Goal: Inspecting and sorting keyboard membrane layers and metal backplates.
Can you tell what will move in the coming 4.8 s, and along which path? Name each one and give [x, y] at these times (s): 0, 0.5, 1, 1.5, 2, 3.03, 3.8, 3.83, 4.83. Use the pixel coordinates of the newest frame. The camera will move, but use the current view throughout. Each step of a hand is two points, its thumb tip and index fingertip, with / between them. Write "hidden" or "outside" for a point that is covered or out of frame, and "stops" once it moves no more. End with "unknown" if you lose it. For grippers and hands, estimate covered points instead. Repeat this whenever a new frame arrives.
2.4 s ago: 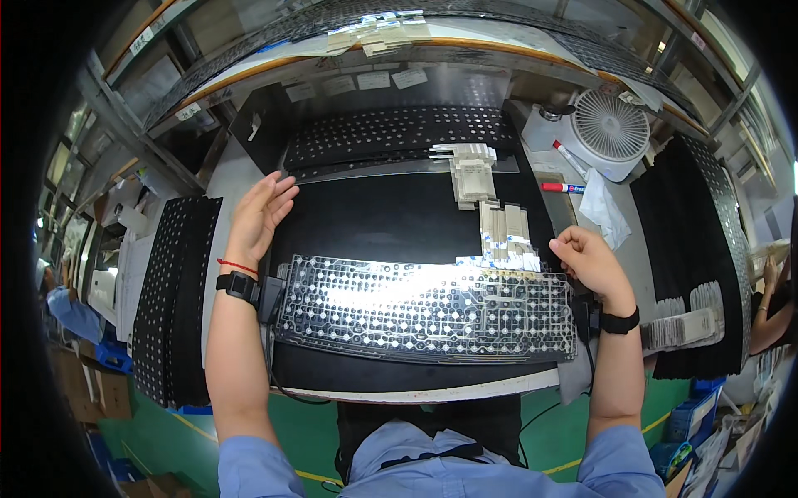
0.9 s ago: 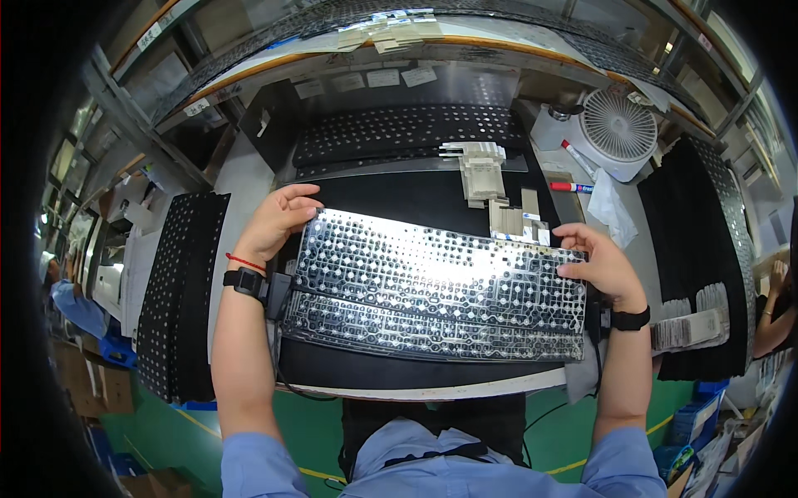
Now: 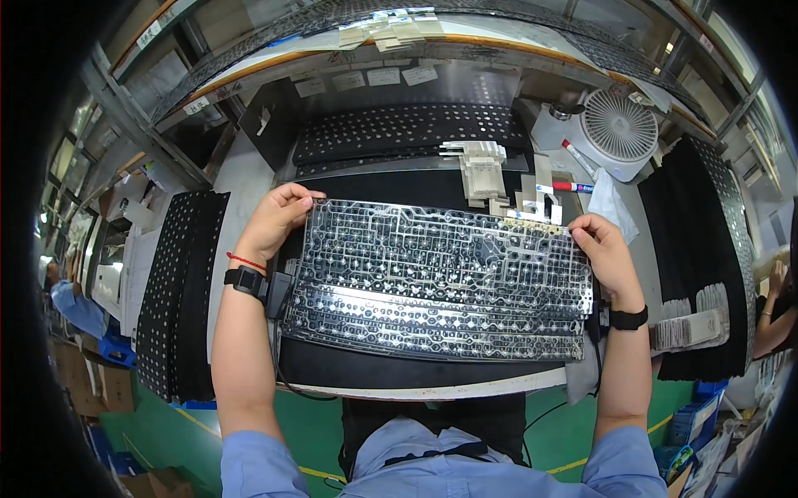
keyboard membrane sheet with black back: [445, 253] [444, 227] [446, 178] [443, 217] [418, 145] [413, 128] [413, 128] [413, 128] hidden
keyboard membrane sheet with black back: [434, 304] [434, 304] [434, 304] [434, 304] [434, 304] [446, 237] [444, 186] [442, 193] [413, 127]
left hand: [310, 199]/[316, 193] [306, 192]/[313, 195] [292, 182]/[301, 185] [305, 190]/[312, 180] [280, 177]/[287, 171] [312, 198]/[318, 202] [285, 180]/[293, 185] [285, 178]/[294, 183] [279, 174]/[286, 166]
right hand: [573, 231]/[570, 232] [580, 222]/[574, 217] [584, 220]/[579, 218] [577, 227]/[576, 203] [569, 233]/[570, 212] [576, 226]/[571, 227] [581, 216]/[578, 220] [582, 217]/[579, 219] [558, 279]/[559, 262]

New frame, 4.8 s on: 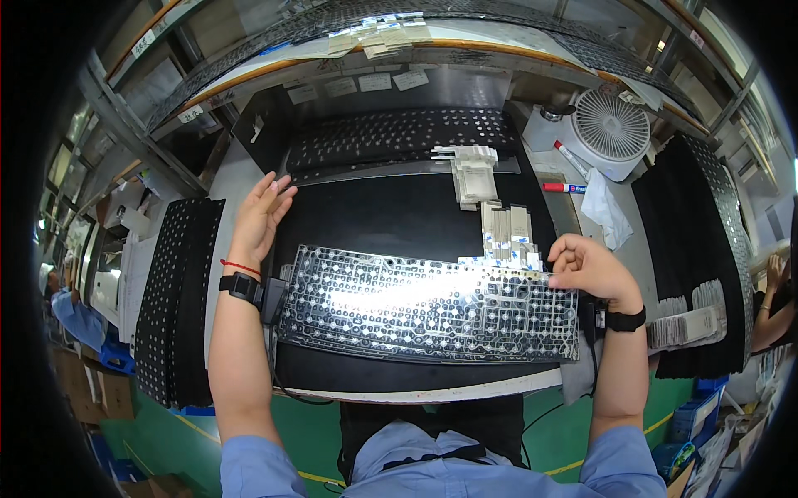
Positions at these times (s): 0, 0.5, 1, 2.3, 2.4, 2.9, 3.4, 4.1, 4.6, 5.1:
keyboard membrane sheet with black back: [433, 301] [442, 264] [440, 250] [432, 229] [435, 228] [435, 218] [402, 131] stops
keyboard membrane sheet with black back: hidden hidden [430, 300] [430, 300] [430, 300] [430, 300] [432, 297] [438, 261] [437, 236] [429, 196]
left hand: [272, 181]/[279, 173] [310, 215]/[317, 207] [303, 203]/[309, 205] [269, 180]/[286, 187] [284, 186]/[295, 188] [294, 195]/[298, 195] [270, 182]/[282, 177] [299, 199]/[316, 196] [302, 204]/[314, 203] [284, 188]/[293, 189]
right hand: [551, 281]/[552, 263] [563, 239]/[556, 227] [564, 233]/[566, 232] [575, 219]/[574, 214] [572, 224]/[572, 216] [570, 228]/[570, 205] [549, 283]/[542, 247] [562, 237]/[561, 238] [566, 230]/[564, 232] [566, 228]/[564, 231]

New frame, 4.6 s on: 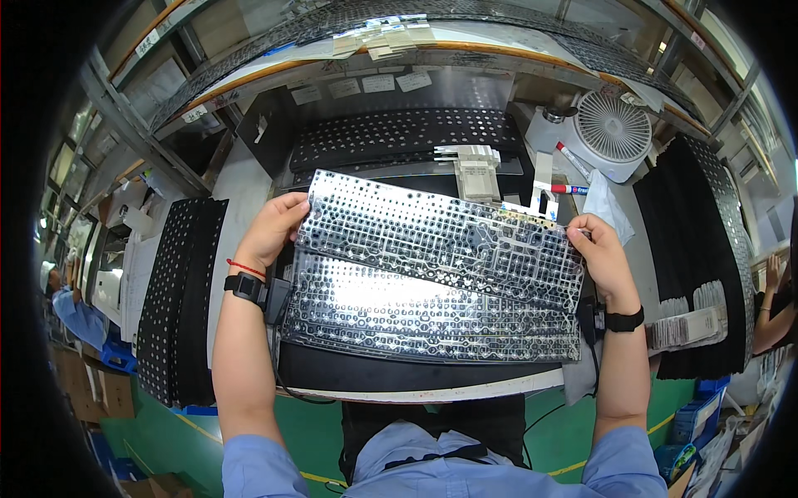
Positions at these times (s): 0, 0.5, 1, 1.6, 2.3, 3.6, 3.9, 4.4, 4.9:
keyboard membrane sheet with black back: [440, 237] [433, 196] [436, 180] [438, 229] [407, 131] stops
keyboard membrane sheet with black back: [433, 303] [433, 303] [433, 303] [433, 303] [432, 298] [435, 196] [438, 186] [440, 223] [433, 203]
left hand: [307, 204]/[318, 203] [288, 188]/[298, 189] [279, 186]/[288, 190] [299, 197]/[307, 197] [273, 182]/[287, 177] [293, 189]/[300, 195] [284, 187]/[292, 194] [294, 191]/[305, 187] [284, 187]/[291, 187]
right hand: [568, 231]/[566, 232] [568, 228]/[566, 232] [579, 218]/[574, 225] [568, 233]/[568, 208] [549, 273]/[548, 262] [572, 223]/[567, 229] [581, 220]/[575, 224] [575, 224]/[572, 209] [572, 228]/[570, 212]

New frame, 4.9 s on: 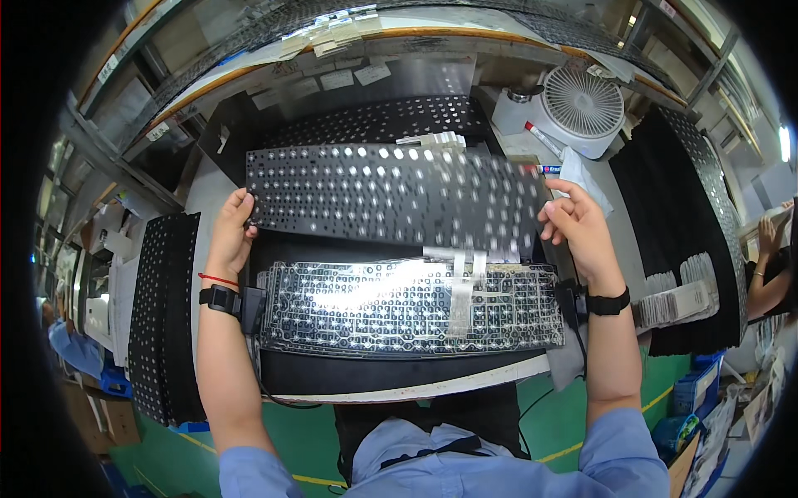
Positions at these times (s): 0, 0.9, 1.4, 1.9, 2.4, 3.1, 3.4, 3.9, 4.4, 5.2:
keyboard membrane sheet with black back: [399, 195] [366, 129] [366, 129] [366, 129] [366, 129] [366, 129] [366, 129] [366, 129] hidden hidden
keyboard membrane sheet with black back: [411, 306] [411, 304] [413, 275] [404, 258] [406, 237] [400, 200] [402, 182] [404, 211] [367, 139] [365, 126]
keyboard membrane sheet with black back: hidden hidden hidden hidden [400, 292] [400, 292] [400, 292] [400, 292] [400, 292] [405, 236]
left hand: [251, 195]/[258, 194] [247, 192]/[259, 187] [274, 210]/[292, 210] [276, 211]/[282, 206] [274, 208]/[281, 211] [260, 196]/[268, 199] [247, 193]/[257, 201] [264, 202]/[271, 197] [241, 192]/[249, 184] [269, 203]/[284, 203]
right hand: [545, 209]/[541, 193] [532, 285]/[533, 256] [536, 229]/[536, 233] [532, 233]/[529, 229] [536, 221]/[537, 223] [544, 205]/[541, 212] [556, 194]/[548, 203] [545, 207]/[543, 191] [538, 215]/[533, 202] [540, 216]/[537, 216]

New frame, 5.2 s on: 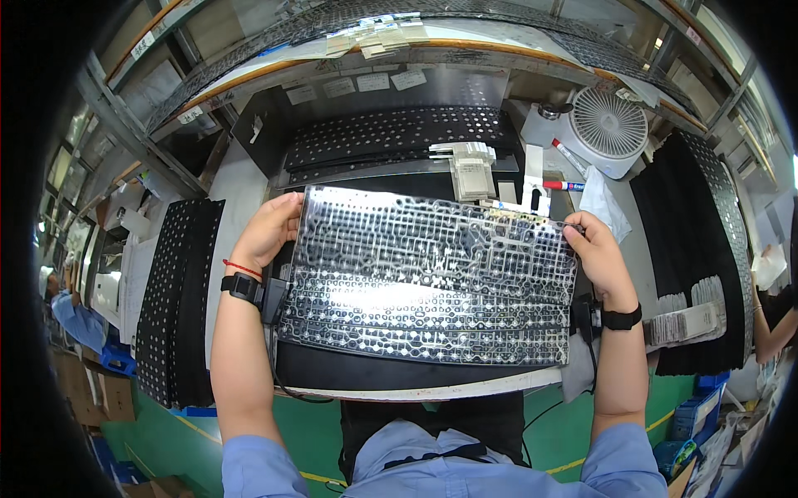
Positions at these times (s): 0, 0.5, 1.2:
keyboard membrane sheet with black back: [435, 240] [426, 199] [434, 183]
left hand: [299, 197]/[313, 199] [287, 189]/[294, 192] [274, 183]/[286, 191]
right hand: [563, 231]/[560, 231] [562, 227]/[560, 226] [579, 210]/[574, 215]

